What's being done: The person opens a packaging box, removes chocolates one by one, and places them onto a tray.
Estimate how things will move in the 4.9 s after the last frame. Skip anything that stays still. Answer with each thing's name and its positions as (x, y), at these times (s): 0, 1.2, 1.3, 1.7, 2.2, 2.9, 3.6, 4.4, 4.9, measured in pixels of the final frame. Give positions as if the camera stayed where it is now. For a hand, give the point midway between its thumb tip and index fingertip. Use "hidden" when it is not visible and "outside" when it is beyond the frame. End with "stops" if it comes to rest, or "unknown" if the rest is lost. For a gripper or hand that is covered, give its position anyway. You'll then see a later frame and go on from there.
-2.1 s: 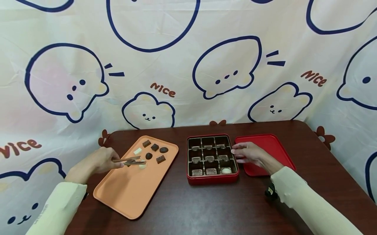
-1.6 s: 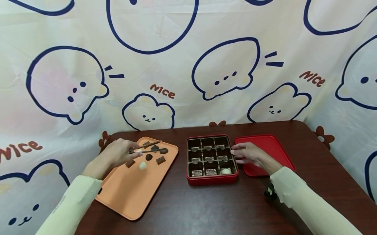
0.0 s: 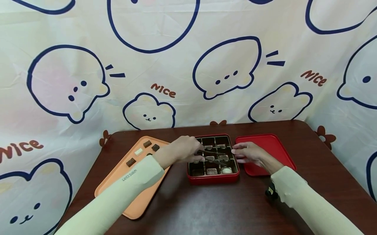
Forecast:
metal tongs: (210, 157) (217, 163) (217, 163) (218, 162) (219, 163) (220, 163) (219, 163) (216, 154) (210, 151)
oval white chocolate: (227, 170) (227, 170) (227, 170) (227, 170) (228, 170) (228, 170) (229, 170) (230, 161) (224, 157)
left hand: (201, 155) (208, 160) (207, 161) (208, 160) (211, 159) (212, 161) (210, 162) (204, 157) (200, 153)

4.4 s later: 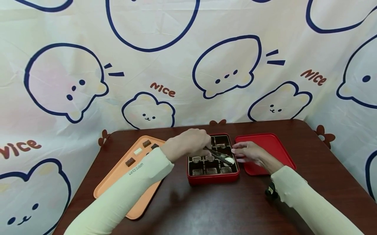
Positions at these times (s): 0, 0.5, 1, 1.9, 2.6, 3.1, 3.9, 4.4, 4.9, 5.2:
metal tongs: (216, 154) (210, 151) (201, 149) (176, 148) (159, 152) (150, 159) (145, 164) (145, 165) (144, 162) (149, 154)
oval white chocolate: (230, 161) (224, 157) (215, 154) (191, 151) (175, 154) (166, 160) (160, 166) stops
left hand: (204, 157) (200, 153) (191, 151) (164, 153) (149, 158) (141, 164) (135, 169) (134, 170) (133, 167) (140, 156)

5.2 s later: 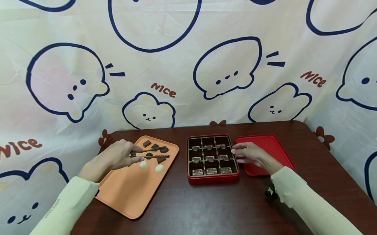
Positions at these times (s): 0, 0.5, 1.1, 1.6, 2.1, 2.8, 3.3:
metal tongs: (149, 154) (169, 154) (191, 178) (194, 192) (195, 196) (194, 198) hidden
left hand: (140, 156) (161, 157) (181, 177) (184, 190) (185, 195) (184, 196) unknown

